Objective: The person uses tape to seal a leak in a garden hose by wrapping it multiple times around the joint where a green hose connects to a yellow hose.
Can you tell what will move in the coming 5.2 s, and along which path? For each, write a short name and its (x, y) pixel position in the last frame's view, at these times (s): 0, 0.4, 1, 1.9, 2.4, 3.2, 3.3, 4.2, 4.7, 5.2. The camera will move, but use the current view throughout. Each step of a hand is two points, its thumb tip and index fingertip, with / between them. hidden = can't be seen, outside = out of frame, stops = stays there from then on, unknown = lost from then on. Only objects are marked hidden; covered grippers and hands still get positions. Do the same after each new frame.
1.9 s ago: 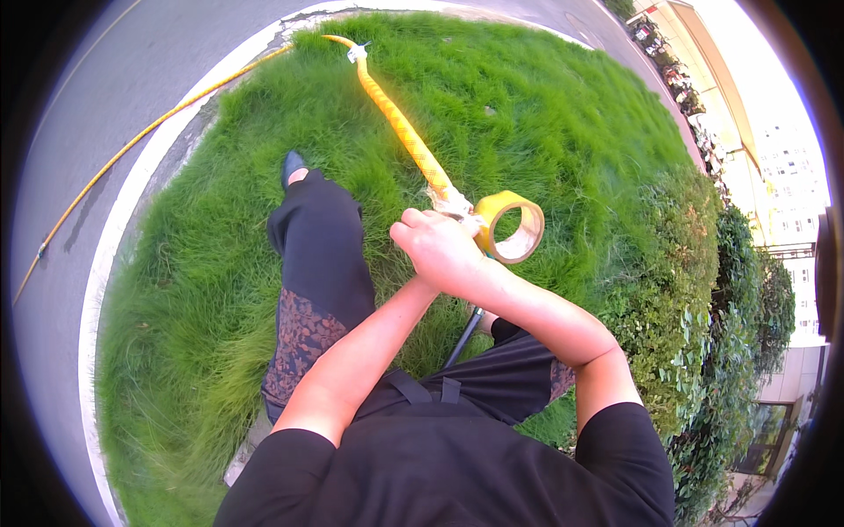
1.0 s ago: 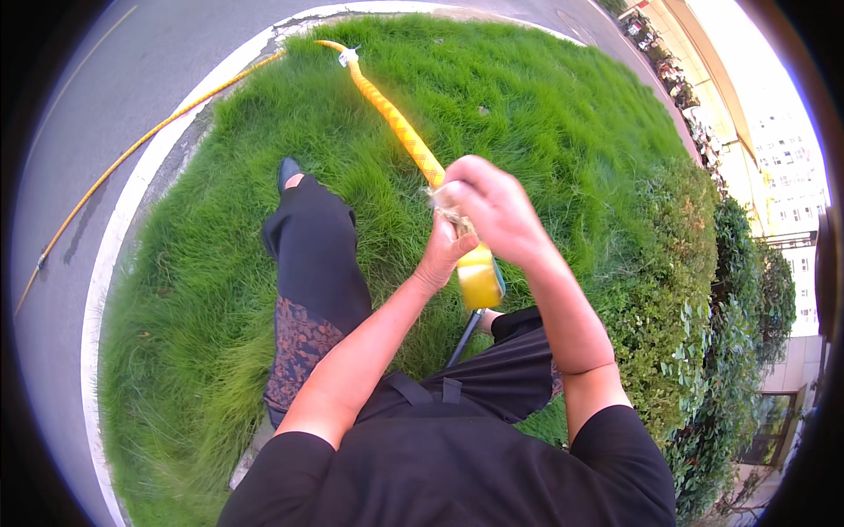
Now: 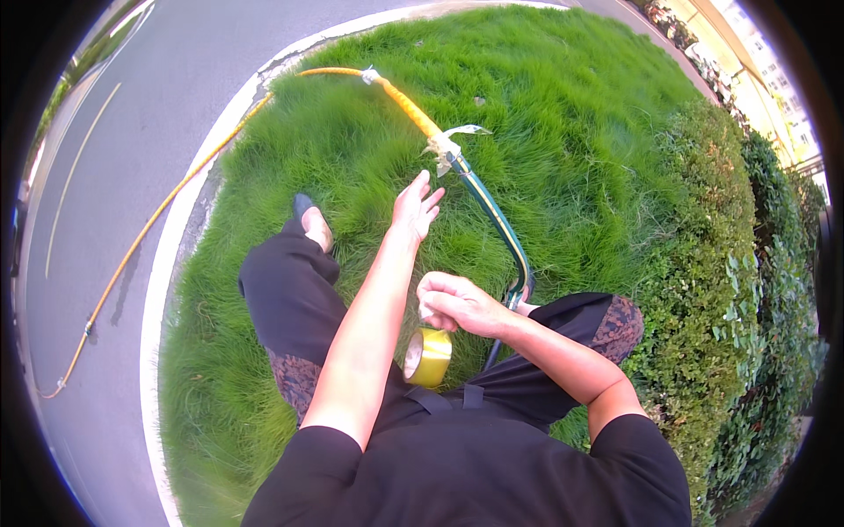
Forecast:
yellowish roll of clear tape: (427, 357) (501, 309) (479, 233) (385, 331) (419, 178) (387, 191) stops
joined yellow and green garden hose: (444, 145) (444, 145) (444, 145) (444, 145) (444, 145) (444, 145) (444, 145) (508, 129) (482, 135) (476, 141)
left hand: (426, 173)/(426, 181) (490, 302)/(496, 280) (512, 219)/(542, 218) (442, 334)/(403, 330) (383, 213)/(387, 180) (420, 164)/(427, 145) (440, 151)/(450, 130) (505, 130)/(498, 126) (479, 135)/(470, 135) (469, 150)/(476, 137)
right hand: (427, 294)/(427, 303) (532, 194)/(530, 202) (611, 216)/(603, 219) (760, 269)/(760, 279) (784, 333)/(783, 335) (684, 310)/(682, 313) (657, 272)/(655, 273) (572, 141)/(566, 149) (531, 52)/(543, 56) (484, 115)/(493, 125)

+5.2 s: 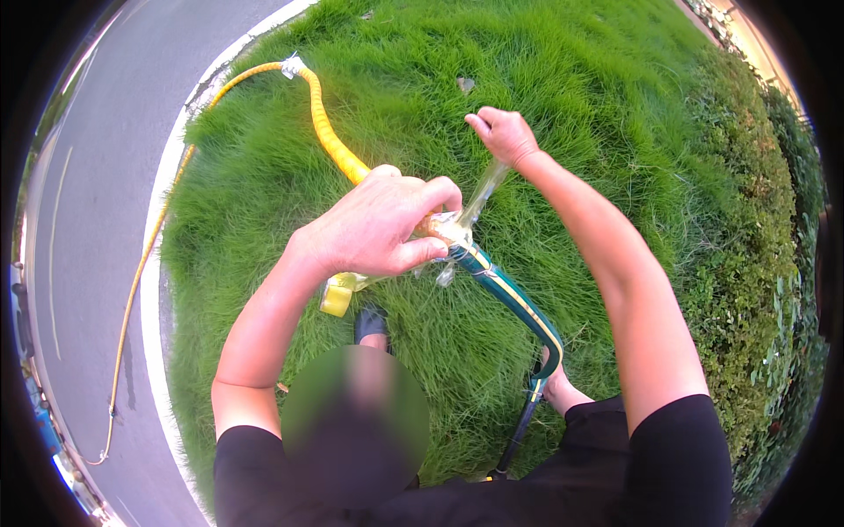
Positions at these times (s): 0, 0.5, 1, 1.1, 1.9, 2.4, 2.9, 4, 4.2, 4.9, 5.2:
yellowish roll of clear tape: (338, 295) (338, 295) (338, 295) (338, 295) (338, 295) (338, 295) (338, 295) (395, 346) (419, 352) (427, 413) (424, 388)
joined yellow and green garden hose: (451, 235) (437, 246) (433, 235) (437, 233) (436, 229) (435, 241) (420, 251) (417, 248) (418, 244) (417, 233) (413, 234)
left hand: (441, 256)/(451, 215) (423, 259)/(422, 239) (424, 243)/(420, 222) (426, 244)/(423, 222) (422, 243)/(425, 228) (419, 256)/(424, 226) (401, 274)/(409, 248) (401, 268)/(404, 244) (399, 264)/(404, 239) (404, 252)/(409, 230) (401, 254)/(407, 234)
right hand: (463, 118)/(481, 129) (521, 173)/(512, 185) (421, 317)/(444, 266) (416, 273)/(446, 226) (440, 343)/(435, 339) (441, 169)/(446, 171) (439, 220)/(443, 235) (437, 324)/(442, 314) (441, 334)/(440, 324) (443, 431)/(436, 412) (434, 372)/(443, 337)

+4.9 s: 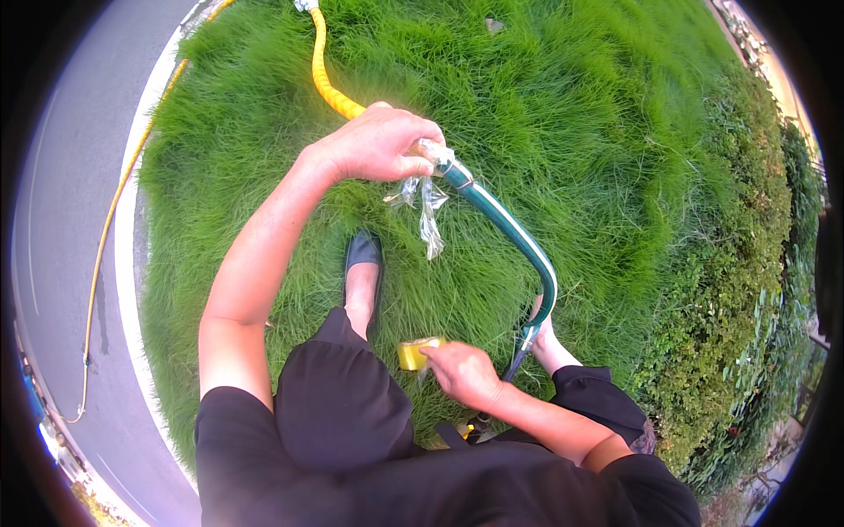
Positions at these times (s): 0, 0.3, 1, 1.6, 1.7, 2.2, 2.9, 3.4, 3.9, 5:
yellowish roll of clear tape: (418, 353) (415, 327) stops
joined yellow and green garden hose: (439, 157) (435, 157) (443, 177) (433, 185) (430, 184) (430, 178) (422, 190) (429, 186) (444, 145) (422, 163)
left hand: (427, 172)/(434, 151) (424, 174)/(431, 154) (431, 191)/(440, 169) (415, 196)/(425, 168) (413, 201)/(422, 170) (415, 197)/(374, 143) (406, 187)/(399, 146) (412, 188)/(434, 170) (419, 135)/(436, 139) (369, 113)/(412, 114)
right hand: (434, 373)/(428, 352) (438, 307)/(449, 271) (486, 221)/(493, 227) (429, 159)/(438, 171) (425, 162)/(432, 175) (445, 156)/(421, 168) (420, 175)/(404, 185) (478, 182)/(489, 185) (439, 354)/(446, 318) (458, 220)/(474, 210)

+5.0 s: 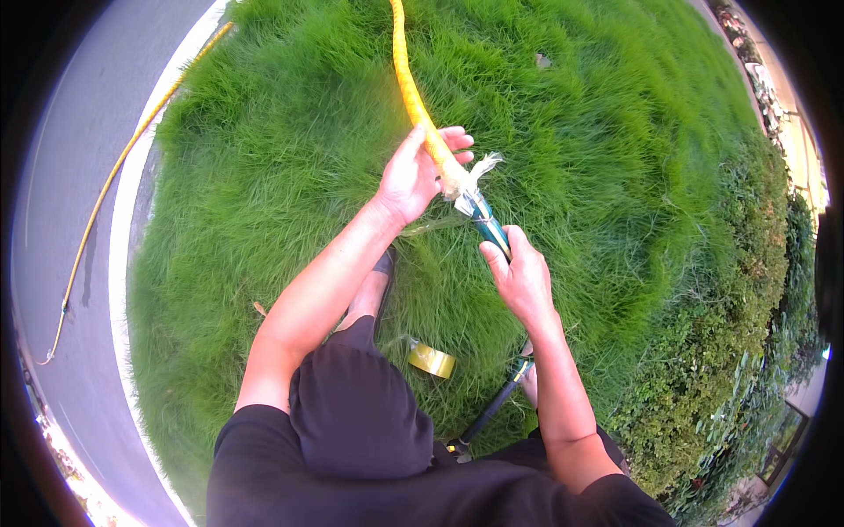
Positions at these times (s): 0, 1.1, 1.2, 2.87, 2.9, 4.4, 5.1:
yellowish roll of clear tape: (431, 360) (453, 308) (455, 297) (436, 307) (446, 307) (433, 255) (433, 255)
joined yellow and green garden hose: (460, 186) (507, 155) (507, 155) (507, 155) (507, 155) (494, 157) (492, 164)
left hand: (418, 124)/(458, 135) (449, 253)/(487, 262) (437, 262)/(491, 248) (455, 297)/(449, 298) (452, 299)/(451, 296) (444, 145)/(445, 145) (469, 152)/(481, 152)
right hand: (484, 247)/(500, 240) (517, 261)/(498, 262) (529, 247)/(507, 244) (676, 209)/(657, 206) (686, 206)/(670, 202) (483, 164)/(486, 139) (516, 88)/(508, 103)

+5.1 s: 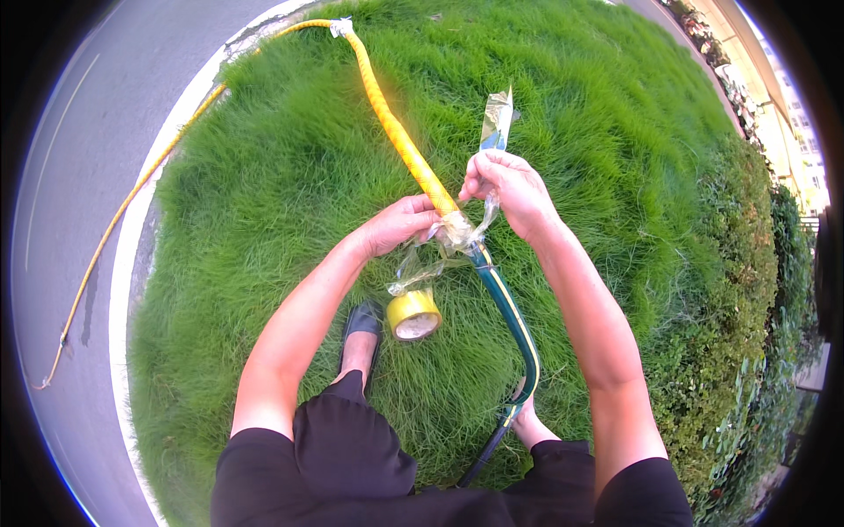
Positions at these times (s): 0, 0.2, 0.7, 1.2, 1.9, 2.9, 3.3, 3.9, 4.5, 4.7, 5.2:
yellowish roll of clear tape: (414, 315) (414, 315) (401, 308) (395, 308) (394, 300) (374, 292) (394, 285) (336, 349) hidden hidden hidden
joined yellow and green garden hose: (459, 229) (477, 217) (472, 233) (463, 232) (446, 223) (435, 223) (445, 219) (467, 207) (497, 211) (513, 212) (524, 228)
left hand: (441, 217)/(453, 215) (427, 215)/(432, 223) (435, 195)/(450, 223) (443, 233)/(441, 236) (424, 228)/(424, 213) (385, 244)/(386, 241) (410, 274)/(404, 243) (366, 317)/(357, 327) (468, 381)/(449, 373) (506, 381)/(489, 370) (564, 391)/(565, 372)
right hand: (479, 153)/(472, 169) (496, 145)/(492, 157) (433, 267)/(423, 256) (463, 221)/(454, 224) (427, 204)/(419, 198) (416, 207)/(412, 205) (428, 197)/(420, 192) (467, 189)/(474, 188) (518, 196)/(526, 213) (538, 214)/(542, 223) (539, 280)/(551, 234)

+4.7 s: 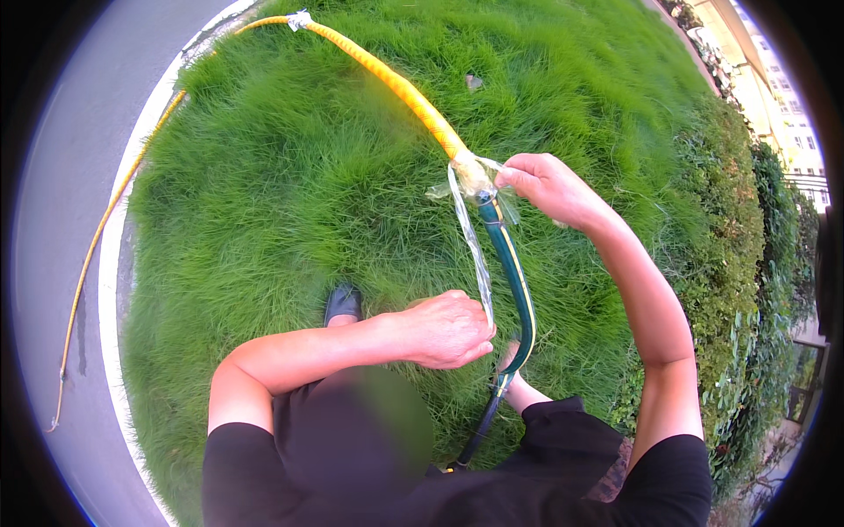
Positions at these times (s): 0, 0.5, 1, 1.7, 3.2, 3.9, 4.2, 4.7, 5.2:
yellowish roll of clear tape: hidden hidden (485, 267) (416, 260) (621, 318) (563, 414) (553, 375) (485, 249) (420, 299)
joined yellow and green garden hose: (472, 175) (481, 187) (504, 193) (500, 184) (470, 201) (455, 197) (439, 211) (448, 218) (441, 203)
left hand: (487, 350)/(468, 340) (548, 356)/(547, 335) (478, 218)/(486, 209) (508, 191)/(514, 178) (470, 204)/(480, 196) (457, 208)/(467, 198) (438, 219)/(451, 207) (439, 231)/(457, 214) (437, 211)/(454, 201)
right hand: (500, 175)/(506, 185) (508, 242)/(514, 193) (544, 254)/(541, 235) (608, 182)/(597, 164) (589, 274)/(591, 295) (524, 376)/(532, 389) (507, 323)/(524, 341) (438, 248)/(450, 255) (408, 264)/(379, 282)

